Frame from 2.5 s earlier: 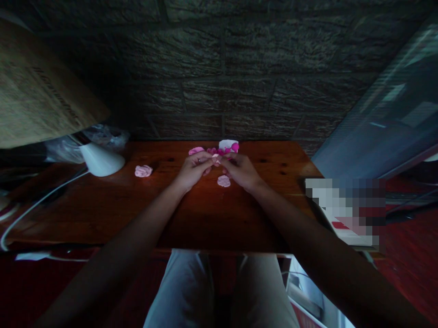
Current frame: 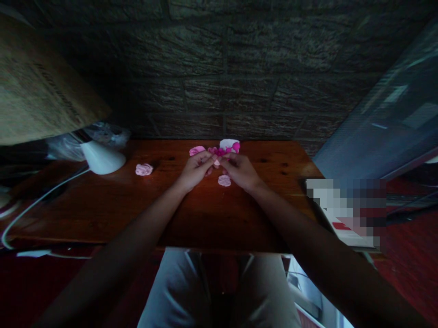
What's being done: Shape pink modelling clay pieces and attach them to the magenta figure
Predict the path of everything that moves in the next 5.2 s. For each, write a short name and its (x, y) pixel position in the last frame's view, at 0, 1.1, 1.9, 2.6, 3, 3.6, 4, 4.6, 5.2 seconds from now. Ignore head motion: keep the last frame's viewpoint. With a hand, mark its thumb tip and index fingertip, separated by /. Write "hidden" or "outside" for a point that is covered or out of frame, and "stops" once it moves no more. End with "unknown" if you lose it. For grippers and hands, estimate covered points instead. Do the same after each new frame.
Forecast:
right hand: (214, 157)/(215, 163) (217, 155)/(216, 161) (211, 172)/(209, 171) (213, 168)/(212, 173) (213, 158)/(218, 164) (215, 158)/(218, 163) (214, 159)/(219, 166) (214, 159)/(218, 167) (217, 165)/(216, 171)

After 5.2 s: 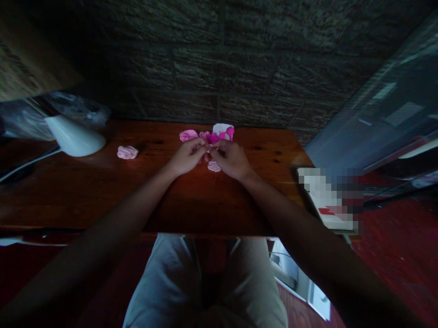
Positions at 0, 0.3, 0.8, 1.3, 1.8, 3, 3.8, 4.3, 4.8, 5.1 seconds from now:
left hand: (208, 147)/(208, 154) (206, 148)/(206, 157) (207, 147)/(206, 158) (209, 146)/(206, 157) (213, 140)/(209, 150) (212, 140)/(207, 148) stops

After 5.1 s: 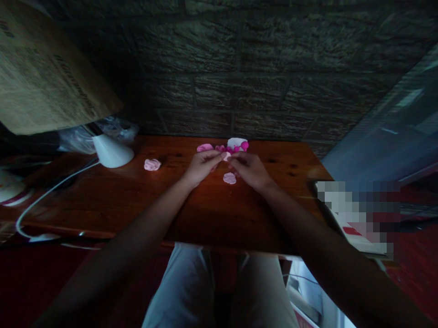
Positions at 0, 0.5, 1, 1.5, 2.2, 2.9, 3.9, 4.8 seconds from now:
left hand: (229, 155)/(226, 159) (230, 156)/(225, 163) (230, 155)/(224, 166) (229, 156)/(224, 165) (229, 156)/(225, 164) (229, 158)/(226, 164) (231, 156)/(225, 166) (233, 162)/(226, 172)
right hand: (227, 159)/(224, 161) (225, 160)/(225, 165) (224, 157)/(227, 168) (224, 154)/(226, 168) (225, 156)/(225, 168) (227, 154)/(226, 167) (233, 143)/(232, 168) (226, 149)/(227, 161)

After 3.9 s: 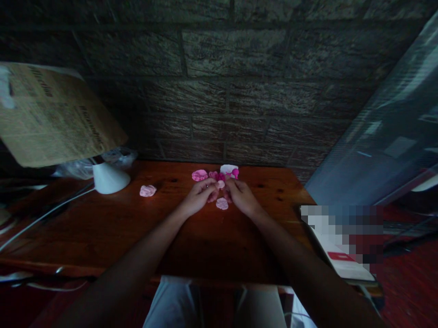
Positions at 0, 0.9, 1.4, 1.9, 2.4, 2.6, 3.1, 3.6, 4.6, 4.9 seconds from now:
small shaped pale pink clay piece: (220, 184) (222, 189) (221, 186) (220, 184) (219, 181) (218, 184) (217, 183) (248, 202) hidden hidden
flat pale pink clay lump: (222, 204) (222, 204) (222, 204) (222, 204) (222, 204) (222, 204) (222, 204) (220, 204) (217, 185) (219, 189)
left hand: (223, 184)/(217, 192) (224, 189)/(218, 198) (224, 189)/(220, 194) (221, 187)/(218, 193) (221, 183)/(216, 190) (221, 182)/(217, 189) (219, 181)/(216, 192) (223, 207)/(221, 204) (216, 180)/(215, 183) (200, 169)/(202, 174)
right hand: (224, 173)/(224, 194) (217, 178)/(219, 188) (218, 177)/(219, 187) (217, 183)/(218, 187) (219, 184)/(218, 184) (217, 187)/(218, 187) (213, 188)/(216, 191) (245, 204)/(252, 210) (218, 188)/(217, 188) (219, 191)/(218, 190)

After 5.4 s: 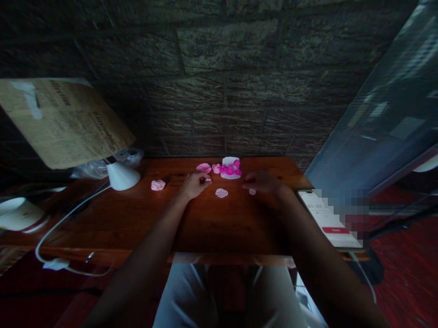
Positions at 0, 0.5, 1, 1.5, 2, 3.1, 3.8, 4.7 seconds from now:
small shaped pale pink clay piece: (252, 191) (234, 185) (224, 183) (223, 179) (222, 179) (222, 182) (228, 177) hidden
left hand: (211, 182)/(211, 183) (220, 179)/(221, 175) (225, 183)/(223, 182) (225, 182)/(227, 177) (221, 175)/(222, 176) (225, 185)/(224, 182) (212, 180)/(214, 181) (222, 178)/(225, 176)
right hand: (242, 186)/(243, 187) (233, 186)/(234, 185) (224, 181)/(222, 178) (224, 181)/(223, 174) (223, 182)/(221, 174) (221, 184)/(222, 182) (225, 172)/(230, 177) (221, 180)/(221, 180)

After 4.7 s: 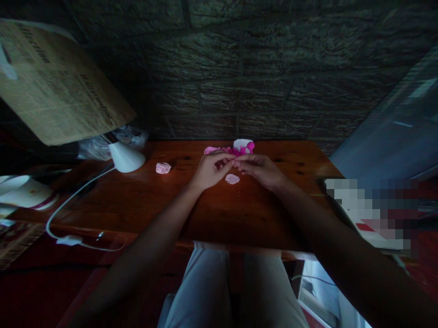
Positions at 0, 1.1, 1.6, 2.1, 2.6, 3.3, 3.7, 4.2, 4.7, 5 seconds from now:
tiny pale pink clay bit: hidden hidden hidden hidden hidden hidden (238, 159) (234, 157) (230, 156) (228, 155)
left hand: (234, 162)/(237, 160) (234, 163)/(238, 159) (231, 160)/(234, 157) (234, 162)/(235, 159) (244, 175)/(246, 164) (244, 172)/(245, 164) (241, 168)/(244, 158) (239, 161)/(240, 161) (240, 160)/(239, 162) (237, 158)/(234, 158)
right hand: (234, 163)/(233, 164) (234, 163)/(235, 164) (233, 162)/(235, 166) (236, 164)/(235, 157) (234, 169)/(234, 157) (235, 165)/(234, 153) (234, 164)/(233, 156) (234, 166)/(232, 155) (232, 167)/(230, 159) (232, 167)/(231, 159)

